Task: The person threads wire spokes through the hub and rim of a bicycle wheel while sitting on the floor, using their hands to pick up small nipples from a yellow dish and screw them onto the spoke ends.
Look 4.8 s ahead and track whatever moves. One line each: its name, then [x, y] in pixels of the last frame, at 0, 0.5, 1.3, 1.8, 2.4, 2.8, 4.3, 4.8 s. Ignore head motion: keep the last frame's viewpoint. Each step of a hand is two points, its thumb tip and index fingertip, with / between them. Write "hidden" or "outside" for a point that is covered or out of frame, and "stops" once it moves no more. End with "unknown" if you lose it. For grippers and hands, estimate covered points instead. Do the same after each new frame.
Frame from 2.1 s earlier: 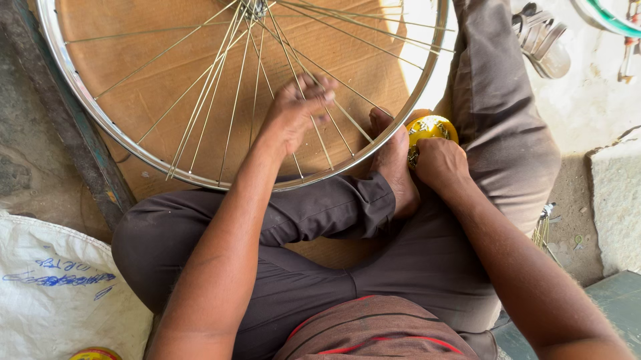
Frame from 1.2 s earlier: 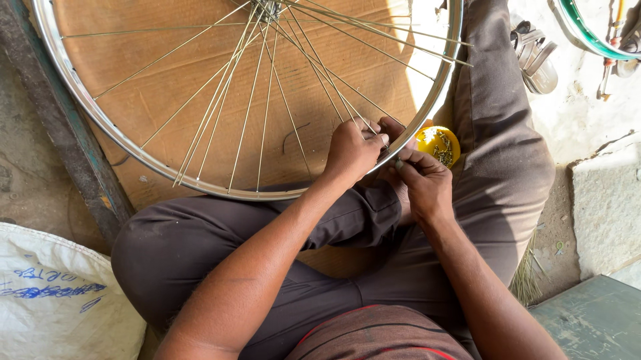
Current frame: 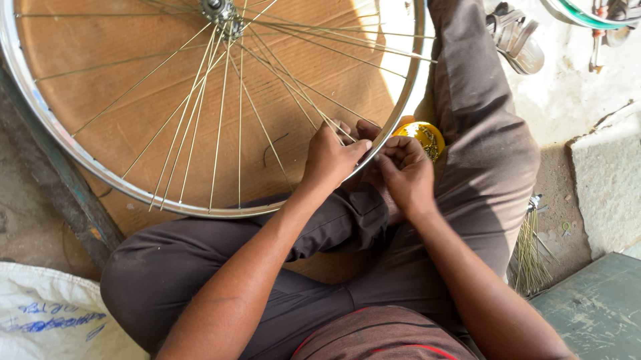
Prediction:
bicycle wheel with wire spokes: [224, 17] [231, 17] [240, 20] [239, 21] [255, 34] [248, 21] stops
small metal spoke nipple: hidden hidden hidden hidden hidden [349, 210] [350, 194] [353, 196]
left hand: [368, 143]/[347, 134] [371, 147]/[345, 135] [376, 149]/[351, 135] [373, 150]/[356, 135] [346, 160]/[324, 148] [343, 166]/[339, 163] [355, 167]/[342, 151] [362, 163]/[341, 145]
right hand: [376, 153]/[384, 142] [411, 155]/[408, 148] [409, 153]/[411, 149] [406, 155]/[409, 149] [427, 150]/[420, 144] [355, 209]/[349, 207] [349, 197]/[347, 197] [349, 200]/[347, 199]

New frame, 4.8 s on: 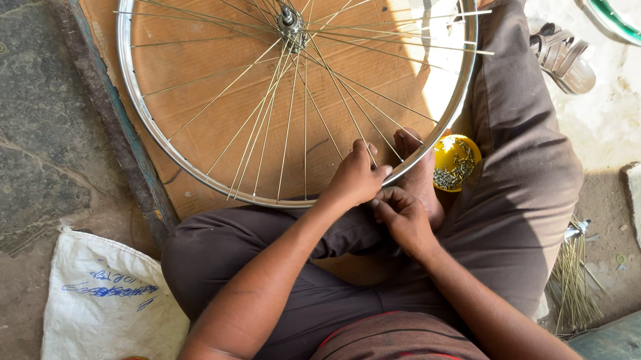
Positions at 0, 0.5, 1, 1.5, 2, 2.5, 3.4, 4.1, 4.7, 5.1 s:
bicycle wheel with wire spokes: [292, 30] [296, 31] [299, 31] [283, 29] [276, 26] [295, 20] [293, 42] [301, 41] [293, 33] [291, 36]
left hand: [388, 166]/[369, 149] [390, 167]/[372, 152] [383, 174]/[368, 155] [352, 180]/[350, 181] [349, 183]/[334, 195] [359, 181]/[352, 183] [321, 62]/[330, 62] [321, 65]/[330, 66] [324, 77]/[329, 77] [322, 77]/[326, 74]
right hand: [374, 202]/[371, 201] [411, 206]/[411, 196] [445, 133]/[437, 109] [377, 192]/[368, 177] [435, 134]/[426, 119] [420, 131]/[413, 124] [413, 118]/[398, 118] [389, 122]/[390, 129] [317, 22]/[312, 13] outside/[423, 10]

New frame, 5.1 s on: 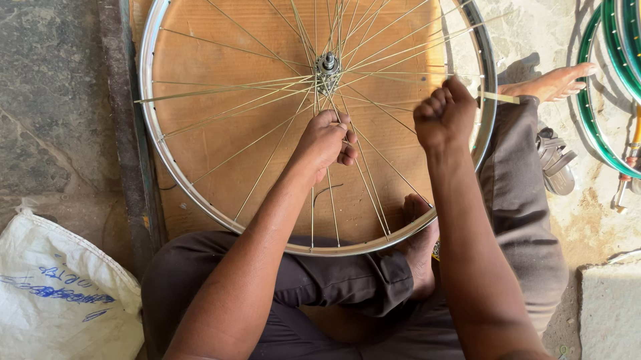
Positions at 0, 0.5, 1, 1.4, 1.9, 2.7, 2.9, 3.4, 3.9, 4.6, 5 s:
bicycle wheel with wire spokes: [327, 75] [327, 69] [324, 73] [327, 71] [329, 72] [329, 71] [328, 71] [328, 74] [337, 71] stops
left hand: [344, 122]/[348, 120] [381, 171]/[383, 170] [415, 212]/[414, 214] [409, 209]/[407, 202] [410, 214]/[402, 195] [411, 215]/[402, 201] [409, 216]/[401, 203] [411, 219]/[398, 202] [414, 215]/[394, 199] [412, 222]/[395, 207] [416, 221]/[399, 199]
right hand: [455, 71]/[453, 93] [449, 241]/[451, 228] [440, 237]/[438, 235] [443, 231]/[442, 227] [431, 245]/[431, 242] [415, 232]/[423, 224] [414, 231]/[417, 224] [426, 235]/[429, 228] [442, 246]/[442, 244] [443, 242]/[442, 237] [444, 233]/[444, 224]

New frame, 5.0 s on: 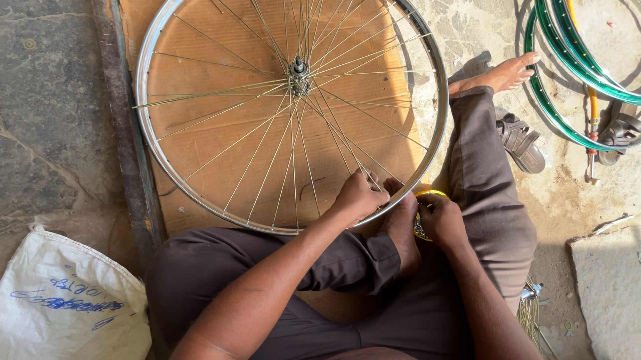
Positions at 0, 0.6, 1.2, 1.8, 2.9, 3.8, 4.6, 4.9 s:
small metal spoke nipple: hidden [428, 190] [363, 225] [363, 225] [361, 227] stops
left hand: [390, 196]/[373, 181] [343, 201]/[331, 202] [361, 199]/[353, 198] [363, 201]/[354, 198] [362, 202]/[354, 200] [363, 202]/[354, 199] [358, 216]/[352, 214] [358, 217]/[351, 217]
right hand: [420, 205]/[420, 197] [432, 191]/[429, 187] [365, 228]/[364, 224] [361, 223]/[366, 221] [359, 226]/[367, 225] [362, 224]/[368, 224] [358, 227]/[359, 225] [359, 229]/[362, 226]

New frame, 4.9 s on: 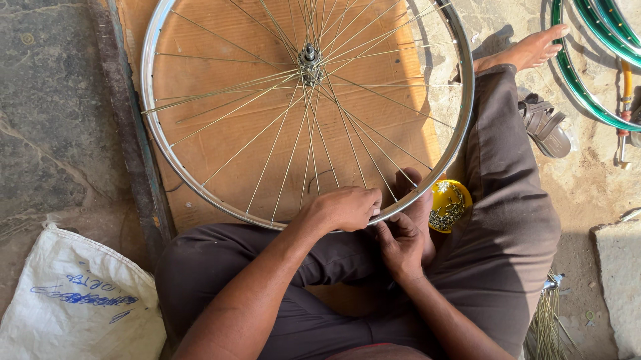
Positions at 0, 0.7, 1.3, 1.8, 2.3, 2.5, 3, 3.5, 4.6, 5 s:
bicycle wheel with wire spokes: [311, 66] [313, 70] [314, 68] [313, 69] [310, 72] [297, 70] [302, 65] [309, 62] [298, 60] [299, 65]
left hand: [379, 210]/[371, 209] [380, 206]/[366, 209] [379, 209]/[370, 207] [377, 208]/[369, 208] [373, 209]/[361, 215] [344, 194]/[332, 196] [298, 121]/[292, 118] [315, 113]/[320, 118] [336, 120]/[337, 126] [359, 159]/[358, 162]
right hand: [378, 221]/[381, 218] [373, 221]/[373, 218] [372, 221]/[372, 221] [375, 224]/[374, 222] [411, 196]/[406, 168] [386, 212]/[388, 195] [359, 111]/[367, 94] [337, 99]/[329, 97] [394, 154]/[388, 153] [439, 200]/[439, 187]

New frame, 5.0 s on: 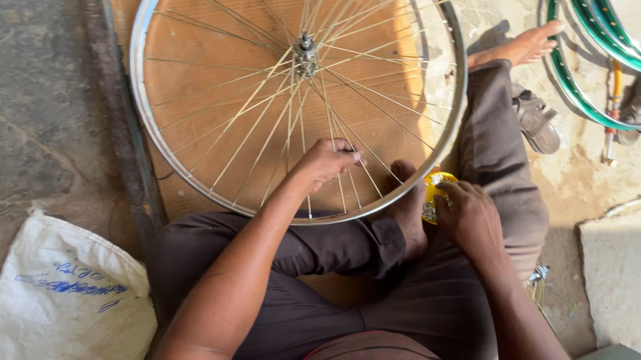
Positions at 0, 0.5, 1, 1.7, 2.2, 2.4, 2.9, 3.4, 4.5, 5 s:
bicycle wheel with wire spokes: [304, 56] [311, 64] [305, 63] [305, 63] [306, 63] [303, 63] [310, 64] [312, 63] [333, 62] [333, 62]
left hand: [361, 155]/[360, 158] [385, 191]/[384, 189] [383, 192]/[380, 181] [381, 194]/[379, 181] [383, 196]/[379, 183] [383, 196]/[374, 183] [383, 199]/[376, 183] [387, 200]/[373, 183] [379, 195]/[374, 178] [380, 193]/[374, 179]
right hand: [440, 199]/[441, 186] [440, 205]/[441, 208] [430, 201]/[434, 197] [395, 208]/[397, 206] [393, 209]/[406, 205] [391, 209]/[404, 207] [447, 204]/[445, 198] [443, 211]/[442, 213] [387, 213]/[391, 214] [387, 211]/[392, 211]

